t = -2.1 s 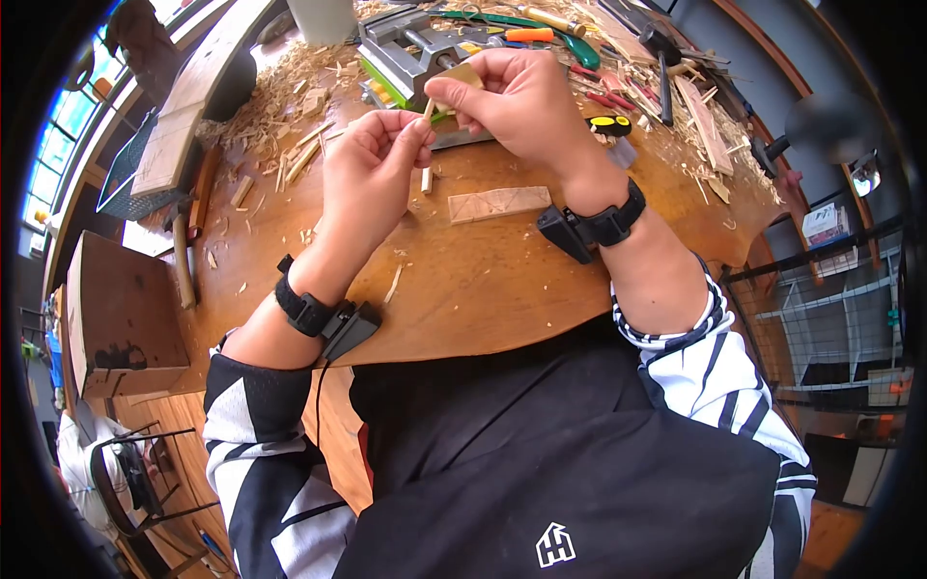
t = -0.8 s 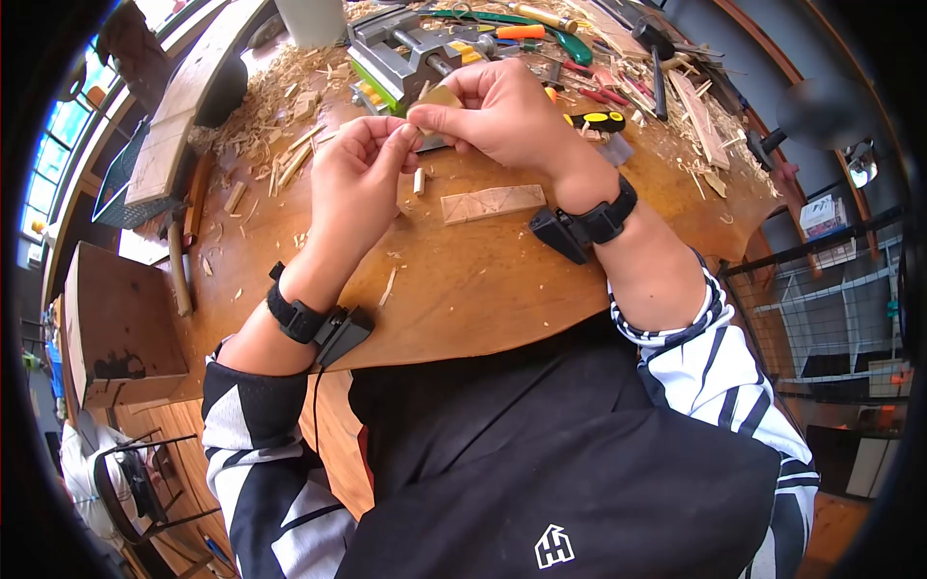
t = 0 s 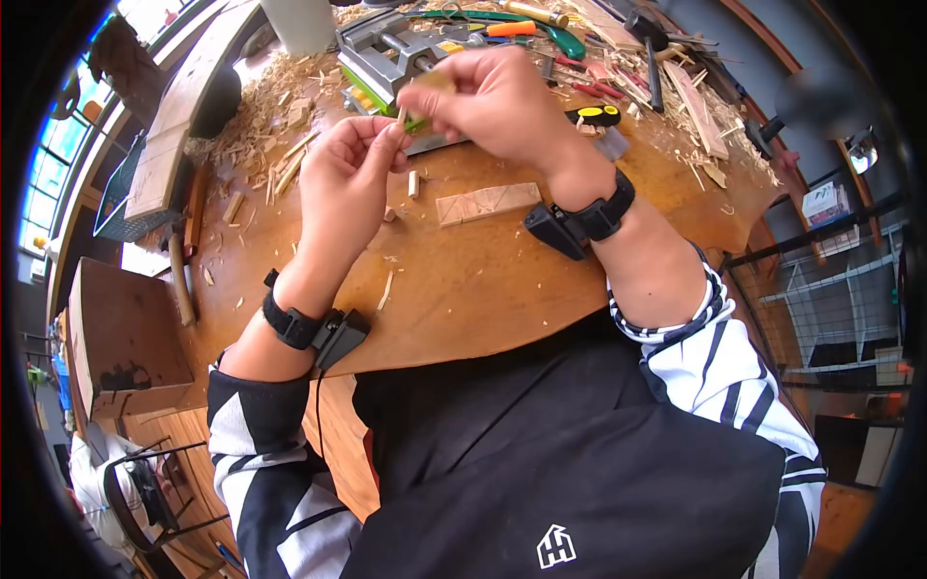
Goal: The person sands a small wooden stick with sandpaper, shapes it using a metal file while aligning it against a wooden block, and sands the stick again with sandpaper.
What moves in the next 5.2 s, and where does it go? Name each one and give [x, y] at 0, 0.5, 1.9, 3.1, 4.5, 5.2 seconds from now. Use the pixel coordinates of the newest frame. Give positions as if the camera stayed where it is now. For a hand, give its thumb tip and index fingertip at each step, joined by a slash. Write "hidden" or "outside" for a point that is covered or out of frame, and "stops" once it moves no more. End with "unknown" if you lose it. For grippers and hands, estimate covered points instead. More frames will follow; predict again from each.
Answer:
small tan piece of sandpaper: [430, 87] [435, 82] [434, 95] [429, 91] [420, 123] [416, 128]
right hand: [414, 84]/[424, 90] [407, 92]/[417, 100] [411, 95]/[419, 99] [401, 120]/[414, 124] [407, 146]/[413, 122] [408, 152]/[423, 134]

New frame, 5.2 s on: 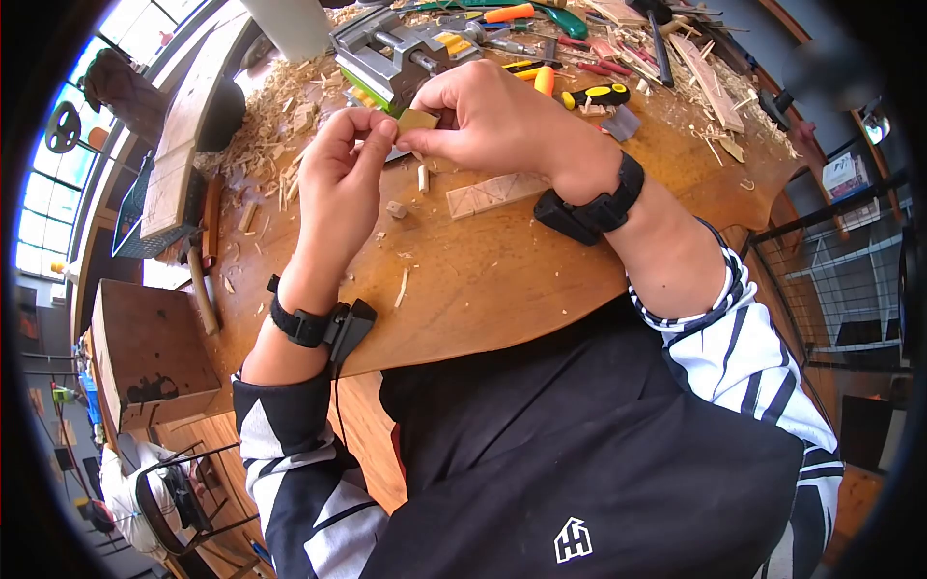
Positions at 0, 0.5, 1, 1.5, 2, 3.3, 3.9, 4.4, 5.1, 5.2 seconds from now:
small thin wooden stick: hidden [382, 129] [358, 92] [387, 106] [388, 117] [397, 121] stops
small tan piece of sandpaper: [417, 122] [419, 121] [413, 98] [414, 83] [411, 93] [417, 85] [423, 88] stops
left hand: [390, 125]/[391, 126] [359, 112]/[367, 115] [323, 109]/[340, 107] [371, 120]/[391, 125] [384, 124]/[401, 130] [393, 130]/[399, 136] [401, 133]/[403, 142] [403, 138]/[405, 144] [407, 133]/[410, 137] [404, 130]/[410, 136]
right hand: [410, 147]/[425, 128] [409, 145]/[421, 127] [391, 110]/[413, 121] [396, 99]/[408, 106] [390, 109]/[392, 114] [391, 100]/[399, 111] [399, 117]/[414, 120] [403, 118]/[412, 122] [402, 104]/[414, 110] [399, 103]/[411, 107]

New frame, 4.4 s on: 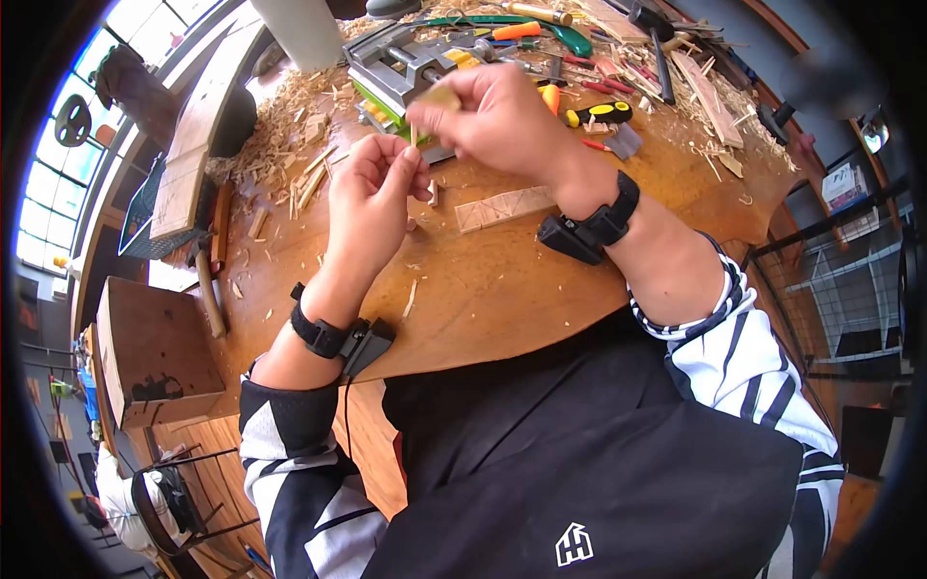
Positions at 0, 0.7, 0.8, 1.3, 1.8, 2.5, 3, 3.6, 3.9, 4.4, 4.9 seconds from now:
small thin wooden stick: [414, 136] [419, 136] [416, 134] [417, 133] [404, 119] [416, 144] [415, 138] [415, 130] [416, 131] [419, 139] [417, 143]
small tan piece of sandpaper: [436, 101] [441, 101] [439, 101] [452, 85] [425, 120] [432, 113] [433, 114] [437, 98] [438, 98] [440, 103] [436, 113]
right hand: [417, 134]/[425, 137] [416, 120]/[427, 126] [414, 118]/[425, 123] [422, 109]/[433, 119] [415, 116]/[421, 130] [410, 124]/[421, 138] [410, 135]/[428, 144] [414, 125]/[431, 133] [411, 126]/[424, 134] [414, 128]/[428, 136] [415, 134]/[427, 141]

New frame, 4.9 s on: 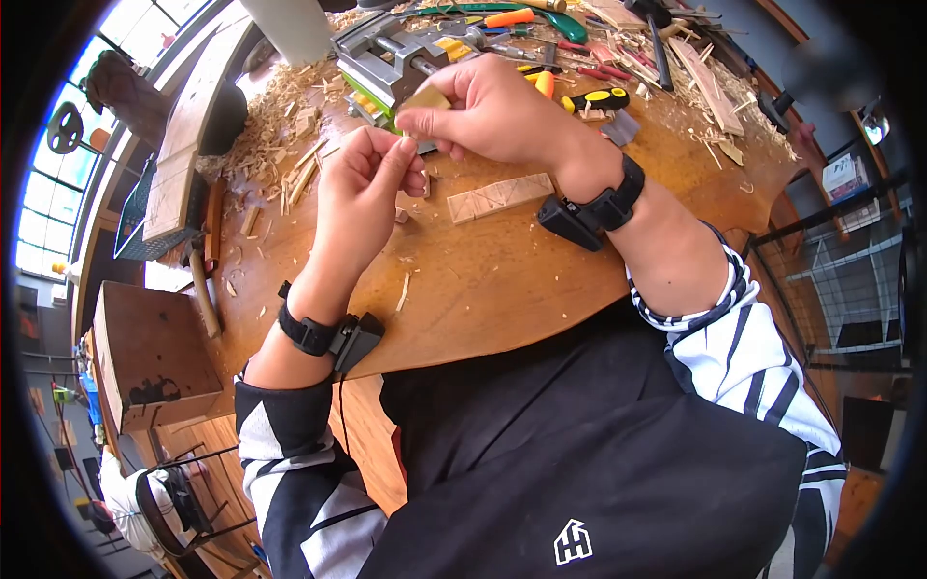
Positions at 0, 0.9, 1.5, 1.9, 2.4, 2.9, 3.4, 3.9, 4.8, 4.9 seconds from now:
small thin wooden stick: [406, 133] [406, 130] [407, 128] [407, 127] [398, 115] [397, 123] [404, 130] [409, 136] [391, 111] [390, 110]
small tan piece of sandpaper: [424, 101] [428, 98] [425, 113] [432, 88] [424, 80] [413, 116] [425, 105] [429, 101] [432, 83] [433, 82]
left hand: [410, 141]/[408, 154] [407, 137]/[408, 151] [408, 145]/[405, 158] [411, 143]/[408, 156] [400, 133]/[402, 146] [402, 135]/[402, 146] [409, 143]/[404, 155] [414, 147]/[409, 162] [394, 130]/[395, 141] [394, 131]/[395, 140]
right hand: [402, 123]/[416, 131] [402, 118]/[411, 123] [400, 136]/[412, 139] [402, 108]/[409, 115] [415, 73]/[426, 98] [401, 100]/[416, 122] [401, 122]/[411, 128] [401, 120]/[411, 124] [405, 90]/[425, 103] [406, 90]/[430, 104]

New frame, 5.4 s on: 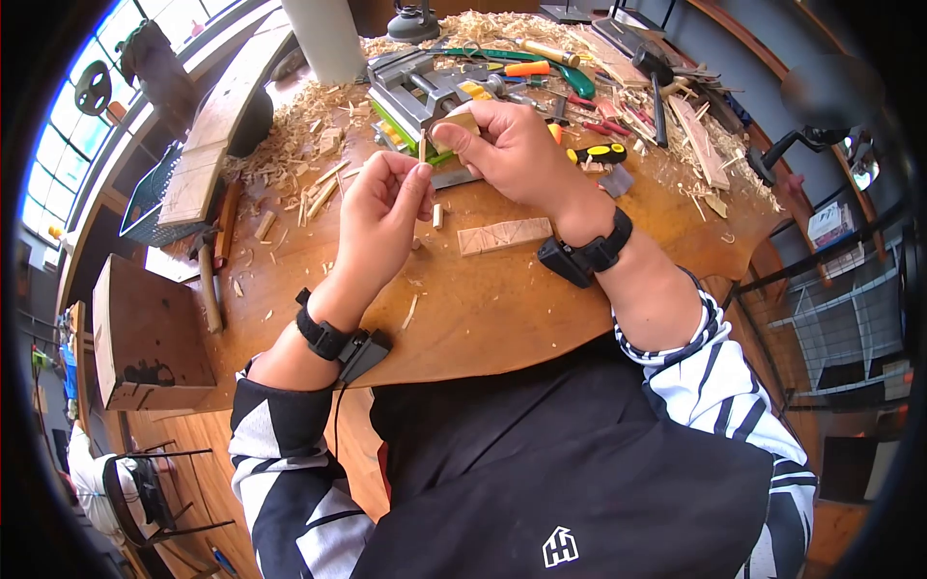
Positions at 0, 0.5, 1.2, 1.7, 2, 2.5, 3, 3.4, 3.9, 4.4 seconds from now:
small tan piece of sandpaper: [455, 127] [452, 133] [445, 142] [444, 150] [448, 159] [445, 153] [450, 149] [444, 152] [449, 139] [446, 153]

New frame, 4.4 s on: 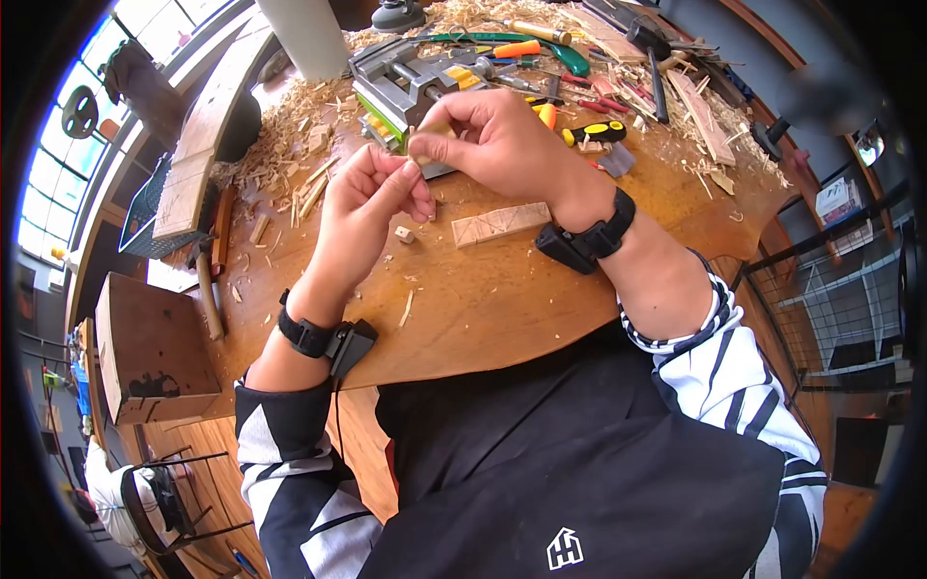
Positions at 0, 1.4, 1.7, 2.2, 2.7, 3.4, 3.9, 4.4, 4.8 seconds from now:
small thin wooden stick: [410, 145] [411, 142] [410, 140] [411, 145] [412, 155] [402, 139] [414, 147] [398, 141] [392, 140]
small tan piece of sandpaper: [432, 146] [450, 133] [451, 114] [447, 119] [431, 134] [450, 98] [450, 112] [431, 150] [443, 189]
left hand: [409, 164]/[412, 172] [400, 159]/[401, 162] [398, 156]/[401, 161] [402, 158]/[402, 163] [409, 164]/[407, 165] [393, 158]/[392, 165] [403, 159]/[400, 158] [385, 150]/[387, 153] [384, 149]/[382, 151]
right hand: [415, 145]/[419, 141] [434, 140]/[437, 129] [433, 127]/[437, 118] [427, 131]/[429, 120] [414, 149]/[415, 139] [443, 93]/[447, 78] [428, 115]/[425, 105] [429, 157]/[428, 138] [431, 173]/[442, 159]

